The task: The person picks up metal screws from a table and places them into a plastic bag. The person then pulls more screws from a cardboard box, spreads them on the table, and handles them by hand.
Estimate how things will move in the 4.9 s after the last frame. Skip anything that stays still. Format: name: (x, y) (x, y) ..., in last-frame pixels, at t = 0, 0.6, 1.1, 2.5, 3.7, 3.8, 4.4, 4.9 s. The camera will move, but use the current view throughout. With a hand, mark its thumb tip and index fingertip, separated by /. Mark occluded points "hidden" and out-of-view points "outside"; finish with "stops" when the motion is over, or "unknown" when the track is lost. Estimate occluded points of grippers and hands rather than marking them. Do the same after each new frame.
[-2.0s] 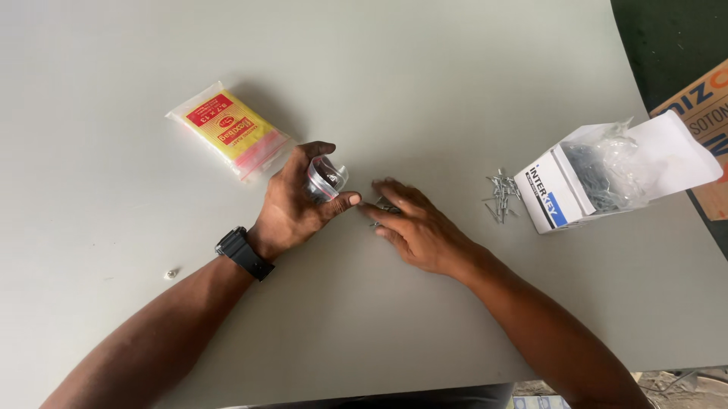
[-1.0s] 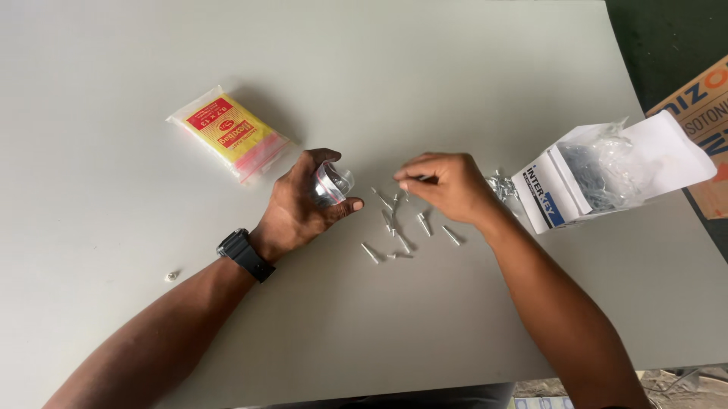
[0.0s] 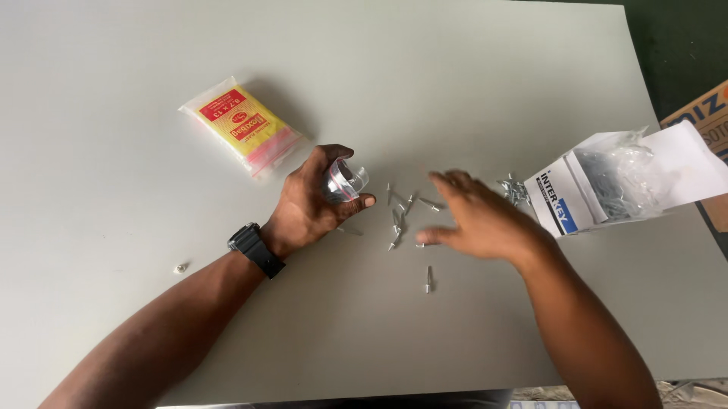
small clear zip bag of screws: (345, 181) (335, 175) (337, 177) (320, 166) (340, 181) (338, 183) (324, 173) (313, 169)
small bunch of metal screws: (402, 215) (379, 206) (397, 204) (338, 221) (354, 183) (334, 183) hidden hidden
left hand: (370, 202)/(344, 152) (366, 191)/(335, 147) (370, 196)/(342, 147) (352, 175)/(321, 139) (369, 195)/(344, 146) (366, 194)/(341, 145) (350, 172)/(321, 138) (345, 165)/(313, 132)
right hand: (415, 260)/(424, 193) (387, 207)/(381, 205) (393, 170)/(392, 160) (340, 230)/(336, 218) (340, 174)/(340, 161) (357, 161)/(359, 150) (361, 218)/(364, 217) (345, 210)/(342, 211)

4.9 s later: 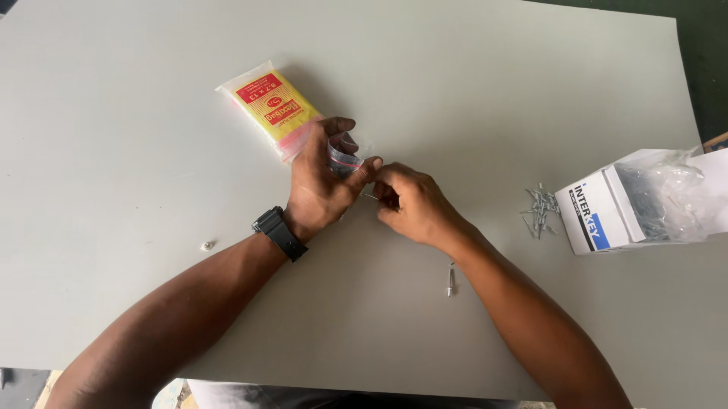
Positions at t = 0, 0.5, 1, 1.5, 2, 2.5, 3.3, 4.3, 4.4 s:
small clear zip bag of screws: (345, 159) (359, 166) (369, 172) (369, 172) (369, 172) (368, 171) (362, 176) (411, 182) (406, 189)
silver metal screw: (461, 258) (461, 258) (461, 258) (461, 258) (457, 258) (448, 284) hidden hidden hidden
left hand: (377, 158)/(348, 122) (388, 180)/(362, 138) (387, 188)/(371, 140) (385, 187)/(367, 140) (391, 192)/(371, 146) (399, 198)/(383, 150) (390, 190)/(380, 141) (399, 166)/(398, 162) (396, 158)/(395, 153)
right hand: (371, 203)/(368, 204) (407, 203)/(412, 203) (390, 164)/(380, 162) (428, 218)/(430, 218) (466, 260)/(474, 259) (449, 288)/(457, 286) (371, 183)/(386, 171) (416, 197)/(436, 144) (400, 216)/(415, 152)

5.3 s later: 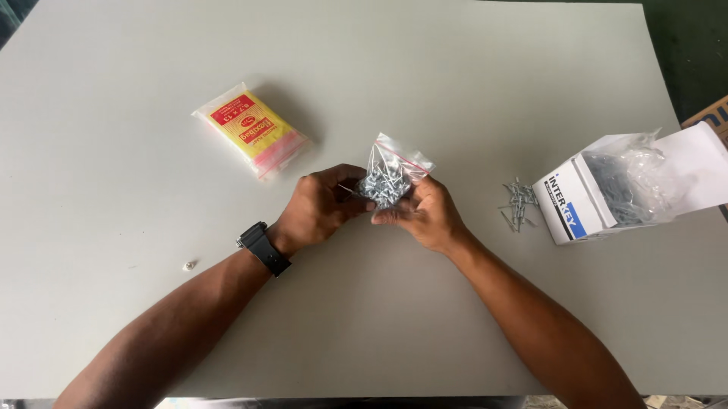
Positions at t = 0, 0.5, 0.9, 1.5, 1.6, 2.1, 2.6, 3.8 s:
small clear zip bag of screws: (390, 175) (389, 182) (388, 184) (382, 195) (385, 198) (381, 199) (383, 201) (393, 205)
left hand: (388, 213)/(384, 172) (384, 201)/(374, 184) (380, 177)/(376, 167) (383, 191)/(377, 181) (379, 184)/(375, 181) (385, 191)/(383, 186) (376, 187)/(374, 188) (378, 194)/(370, 194)
right hand: (374, 206)/(384, 168) (378, 212)/(387, 174) (405, 178)/(402, 157) (389, 185)/(388, 179) (394, 180)/(391, 174) (395, 191)/(394, 183) (414, 180)/(414, 179) (395, 191)/(398, 189)

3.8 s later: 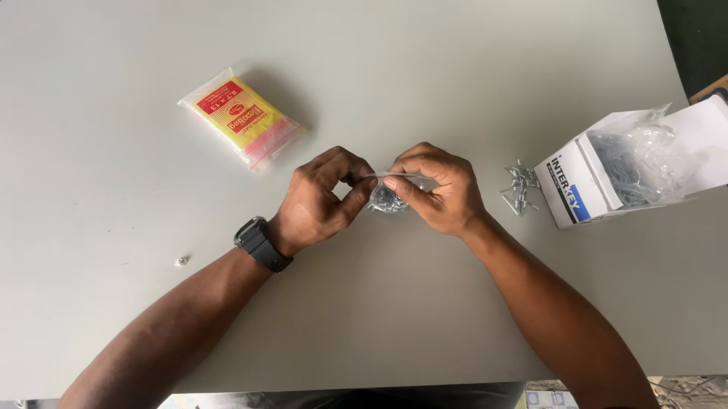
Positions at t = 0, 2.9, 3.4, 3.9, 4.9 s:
brown Mizone cardboard box: (712, 89) outside outside (562, 5) (540, 1)
right hand: (391, 179)/(394, 176) outside outside (668, 4)/outside (639, 12)/outside

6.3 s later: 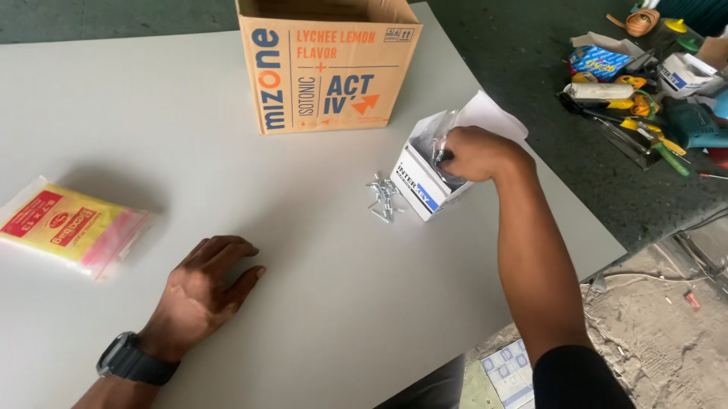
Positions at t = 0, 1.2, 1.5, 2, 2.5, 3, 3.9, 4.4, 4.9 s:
white Interkey screw box: (438, 167) (438, 167) (438, 167) (438, 167) (438, 167) (438, 167) (438, 167) (441, 160) (151, 364)
handful of metal screws: hidden hidden hidden hidden (448, 143) (476, 129) (376, 198) (374, 200) (371, 204)
left hand: (258, 271)/(254, 255) (255, 272)/(252, 255) (258, 274)/(256, 254) (273, 290)/(280, 248) (272, 288)/(278, 247) (273, 287)/(277, 247) stops
right hand: (446, 166)/(456, 168) (456, 173)/(443, 172) (459, 166)/(435, 172) (463, 165)/(457, 172) (453, 162)/(453, 152) (483, 118)/(482, 98) (385, 201)/(374, 188) (378, 272)/(398, 185) (352, 249)/(371, 166)

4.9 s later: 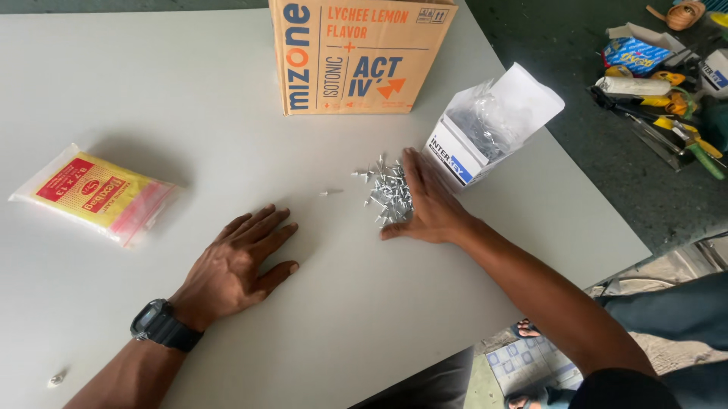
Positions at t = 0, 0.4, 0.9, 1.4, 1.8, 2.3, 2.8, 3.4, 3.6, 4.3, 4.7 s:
yellow and red pack of zip bags: (97, 194) (97, 194) (97, 194) (97, 194) (97, 194) (126, 184) (116, 181) (113, 184) (115, 198) (149, 178) (23, 266)
empty clear zip bag: hidden hidden hidden hidden hidden hidden hidden hidden hidden (302, 161) (261, 233)
handful of metal screws: (390, 191) (366, 189) (332, 211) (252, 261) stops
left hand: (293, 266)/(298, 228) (297, 262)/(300, 225) (278, 236)/(269, 203) (330, 241)/(322, 202) (307, 231)/(304, 203) (308, 234)/(292, 202) (309, 231)/(294, 205) (305, 232)/(284, 194) (301, 228)/(265, 184) (273, 194)/(242, 180) (257, 250)/(219, 189)
right hand: (367, 236)/(390, 153) (347, 218)/(340, 170) (351, 182)/(344, 160) (257, 179)/(250, 175) (179, 186)/(175, 184) (187, 173)/(185, 182) (181, 186)/(185, 187) (190, 192)/(190, 190) (197, 189)/(194, 188) (293, 176)/(287, 172) (273, 202)/(283, 211)

